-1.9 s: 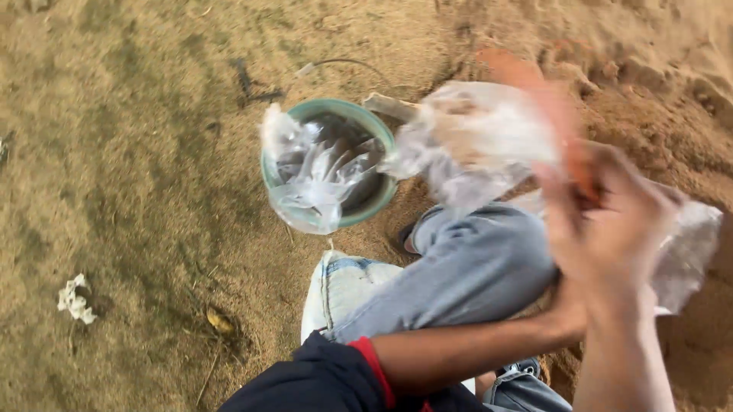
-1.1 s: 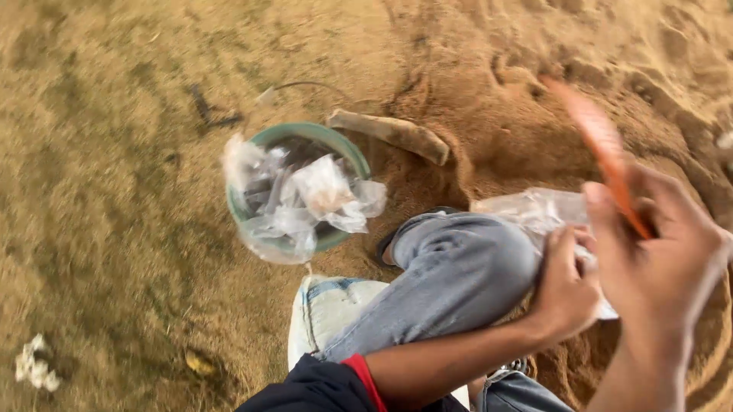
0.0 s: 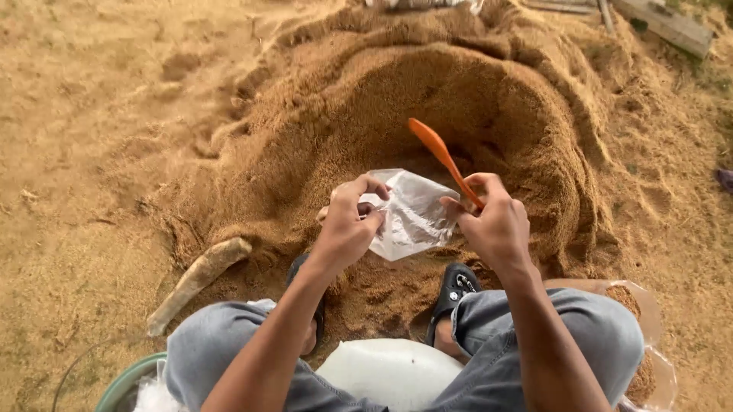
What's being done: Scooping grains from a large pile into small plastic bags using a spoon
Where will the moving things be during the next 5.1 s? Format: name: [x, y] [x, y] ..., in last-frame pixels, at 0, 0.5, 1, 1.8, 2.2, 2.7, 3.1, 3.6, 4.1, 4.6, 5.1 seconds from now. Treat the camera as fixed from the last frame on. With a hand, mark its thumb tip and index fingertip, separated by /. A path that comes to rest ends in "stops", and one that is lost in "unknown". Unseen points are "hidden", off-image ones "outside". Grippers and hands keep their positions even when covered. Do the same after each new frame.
orange plastic spoon: [443, 157] [423, 181] [442, 173] [392, 194] [377, 200] [393, 206] [410, 182] [401, 237] [375, 239] [379, 202] [364, 176]
small clear plastic bag: [410, 214] [408, 229] [367, 169] [280, 184] [272, 185] [319, 203] [353, 184] [335, 182] [337, 191] [334, 195] [345, 200]
left hand: [380, 215]/[389, 201] [360, 228]/[388, 210] [323, 182]/[348, 149] [259, 202]/[283, 170] [289, 192]/[305, 173] [344, 203]/[355, 189] [333, 194]/[336, 172] [308, 196]/[312, 170] [312, 206]/[315, 176] [304, 208]/[311, 191] [316, 212]/[327, 180]
right hand: [448, 199]/[465, 191] [445, 215]/[445, 219] [451, 199]/[443, 212] [394, 216]/[390, 222] [386, 207]/[387, 226] [407, 213]/[406, 230] [422, 205]/[423, 202] [407, 256]/[405, 253] [382, 253]/[379, 253] [392, 214]/[389, 224] [391, 198]/[390, 190]

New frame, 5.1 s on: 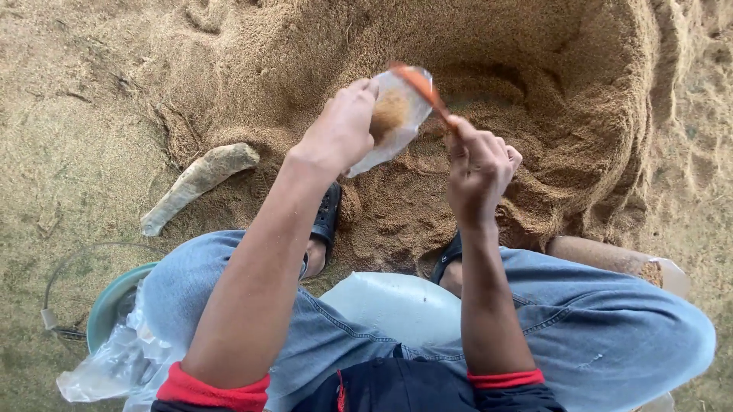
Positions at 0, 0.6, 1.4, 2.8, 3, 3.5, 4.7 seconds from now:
orange plastic spoon: [426, 94] [355, 244] [371, 190] [407, 190] [392, 202] [399, 173] [376, 215]
small clear plastic bag: [392, 120] [368, 110] [368, 109] [383, 106] [385, 104] [384, 109] [388, 116]
left hand: [354, 132]/[372, 89] [339, 122]/[343, 75] [326, 131]/[342, 75] [349, 123]/[352, 72] [354, 122]/[354, 72] [343, 126]/[351, 71] [344, 128]/[361, 76]
right hand: [456, 129]/[456, 118] [381, 233]/[373, 229] [378, 201]/[376, 198] [420, 206]/[417, 209] [403, 222]/[400, 225] [402, 183]/[404, 191] [391, 229]/[390, 229]

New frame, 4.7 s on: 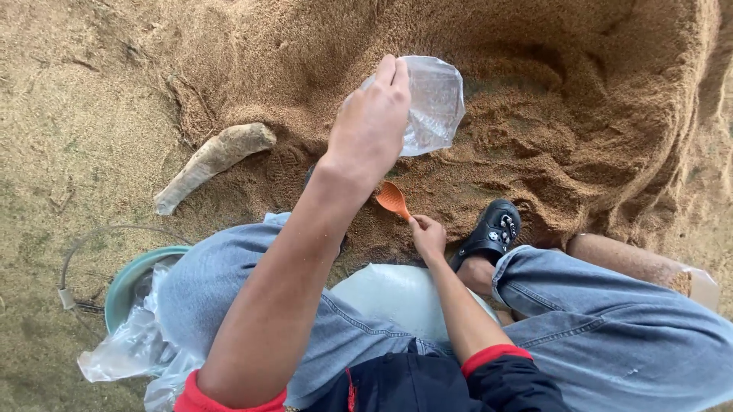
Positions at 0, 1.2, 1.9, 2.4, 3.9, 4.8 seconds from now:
orange plastic spoon: [395, 203] [454, 106] [394, 161] [450, 136] [422, 144] [464, 108]
small clear plastic bag: [426, 105] [420, 108] [412, 100] [412, 105] [398, 110] [391, 115]
left hand: [377, 116]/[400, 58] [392, 125]/[396, 64] [372, 117]/[379, 58] [369, 112]/[377, 78] [351, 113]/[359, 98] [349, 124]/[349, 101]
right hand: [410, 218]/[408, 217] [488, 144]/[492, 134] [402, 178]/[400, 178] [459, 152]/[458, 152] [423, 156]/[424, 150] [466, 143]/[469, 130]

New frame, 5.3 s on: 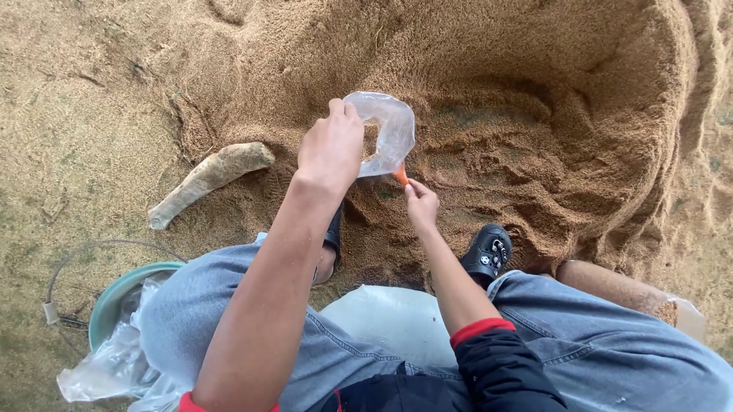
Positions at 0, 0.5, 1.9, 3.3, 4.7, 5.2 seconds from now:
orange plastic spoon: [400, 174] [469, 122] [449, 133] [450, 136] [424, 137] [436, 133]
small clear plastic bag: [383, 134] [396, 132] [389, 122] [411, 129] [391, 143] [394, 132]
left hand: [340, 142]/[343, 122] [353, 139]/[358, 122] [353, 136]/[355, 120] [363, 148]/[372, 125] [350, 174]/[355, 120] [355, 165]/[360, 131]
right hand: [405, 189]/[405, 181] [480, 142]/[478, 138] [463, 153]/[459, 152] [456, 152]/[456, 146] [428, 159]/[427, 150] [444, 149]/[444, 145]

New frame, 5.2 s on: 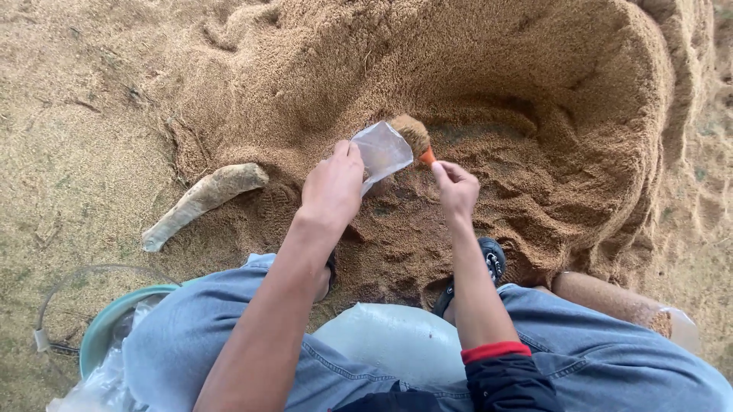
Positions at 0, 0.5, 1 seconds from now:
orange plastic spoon: [424, 152] [410, 154] [417, 176]
small clear plastic bag: [381, 153] [382, 175] [377, 157]
right hand: [432, 168]/[432, 164] [433, 170]/[435, 160] [422, 200]/[422, 191]

